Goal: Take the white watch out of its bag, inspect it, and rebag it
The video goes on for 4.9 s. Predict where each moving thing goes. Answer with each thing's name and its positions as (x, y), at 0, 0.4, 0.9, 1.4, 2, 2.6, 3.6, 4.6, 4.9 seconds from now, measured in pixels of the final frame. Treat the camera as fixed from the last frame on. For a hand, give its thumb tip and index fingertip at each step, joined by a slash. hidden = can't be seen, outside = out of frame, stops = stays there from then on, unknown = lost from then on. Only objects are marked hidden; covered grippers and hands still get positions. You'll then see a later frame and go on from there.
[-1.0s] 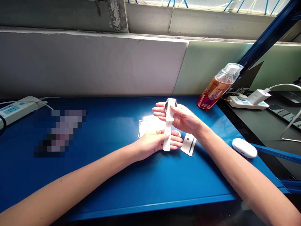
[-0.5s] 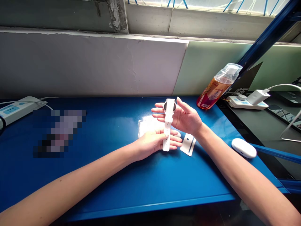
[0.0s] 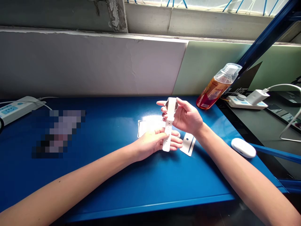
white wristwatch: (170, 114) (177, 105) (169, 117) (169, 119) (170, 120) (166, 115) (166, 118) (167, 126) (165, 125)
clear plastic bag with round tag: (150, 127) (150, 127) (150, 127) (150, 127) (150, 127) (150, 127) (159, 128) (155, 128) (155, 127)
left hand: (174, 132)/(180, 135) (169, 120)/(173, 118) (176, 127)/(176, 128) (176, 128)/(179, 135) (176, 129)/(180, 137) (173, 125)/(172, 131) (163, 132)/(163, 113) (156, 135)/(157, 122) (155, 134)/(157, 122)
right hand: (175, 99)/(160, 102) (183, 91)/(180, 94) (166, 110)/(160, 113) (179, 94)/(155, 104) (182, 92)/(156, 107) (181, 94)/(163, 100) (173, 114)/(169, 114) (172, 119)/(172, 122) (173, 119)/(172, 122)

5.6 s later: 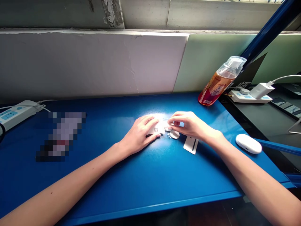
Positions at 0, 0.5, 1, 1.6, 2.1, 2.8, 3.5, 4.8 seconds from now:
right hand: (168, 127)/(169, 128) (175, 126)/(166, 121) (170, 122)/(164, 114) (175, 130)/(167, 120) (168, 140)/(161, 126) (165, 142)/(159, 128) (166, 141)/(159, 129) (175, 124)/(170, 123)

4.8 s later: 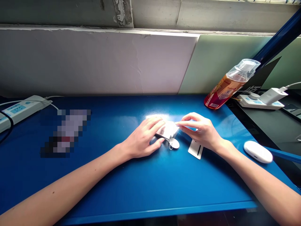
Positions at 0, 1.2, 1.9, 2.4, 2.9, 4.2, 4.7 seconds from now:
white wristwatch: hidden (177, 128) (174, 133) (173, 136) (170, 130) stops
clear plastic bag with round tag: (167, 129) (175, 131) (174, 138) (172, 141) (169, 133) stops
left hand: (162, 139)/(168, 124) (157, 129)/(158, 130) (156, 130)/(161, 130) (156, 130)/(161, 130) (155, 128)/(160, 127) (167, 149)/(165, 120) (168, 150)/(163, 119)
right hand: (181, 126)/(175, 126) (183, 118)/(185, 121) (175, 124)/(178, 124) (177, 151)/(169, 128) (172, 145)/(168, 122) (177, 150)/(173, 118) (178, 150)/(174, 117)

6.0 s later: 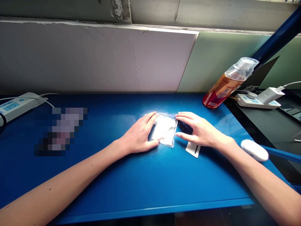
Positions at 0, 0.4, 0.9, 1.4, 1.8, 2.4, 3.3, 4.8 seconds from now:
left hand: (160, 140)/(159, 116) (156, 127)/(157, 119) (163, 138)/(158, 120) (159, 142)/(156, 118) (159, 143)/(157, 120) (160, 144)/(155, 119) (158, 144)/(157, 119) (158, 142)/(162, 123)
right hand: (177, 135)/(175, 119) (180, 135)/(179, 134) (178, 140)/(172, 118) (178, 141)/(173, 119) (179, 141)/(173, 117) (179, 140)/(175, 118) (179, 137)/(176, 118) (177, 128)/(172, 121)

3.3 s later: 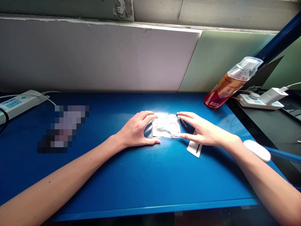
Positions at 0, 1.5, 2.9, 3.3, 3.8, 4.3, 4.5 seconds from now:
left hand: (160, 143)/(159, 119) (159, 141)/(163, 122) (160, 138)/(160, 120) (161, 140)/(160, 120) (161, 138)/(161, 121) stops
right hand: (180, 137)/(177, 118) (178, 127)/(174, 121) (173, 132)/(173, 119) (174, 129)/(173, 122) (177, 130)/(170, 126) (181, 128)/(174, 120) (180, 125)/(177, 123)

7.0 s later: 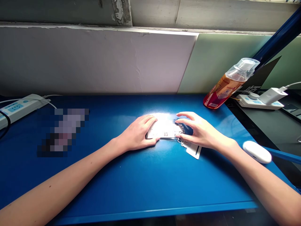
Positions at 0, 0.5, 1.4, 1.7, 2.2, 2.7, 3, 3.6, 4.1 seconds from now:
white wristwatch: (177, 129) (176, 128) (179, 127) (182, 127) (181, 127) (184, 116) (183, 116) (177, 124) (174, 122)
left hand: (158, 139)/(159, 121) (158, 138)/(158, 121) (159, 139)/(159, 122) (159, 139)/(158, 122) (159, 139)/(158, 122) (159, 139)/(159, 121) (159, 140)/(159, 120) (162, 131)/(165, 112) (170, 127)/(173, 129)
right hand: (178, 135)/(175, 124) (176, 134)/(174, 126) (178, 131)/(173, 125) (182, 130)/(177, 126) (181, 130)/(175, 127) (187, 122)/(181, 115) (186, 121)/(188, 98) (178, 129)/(173, 123) (181, 128)/(175, 120)

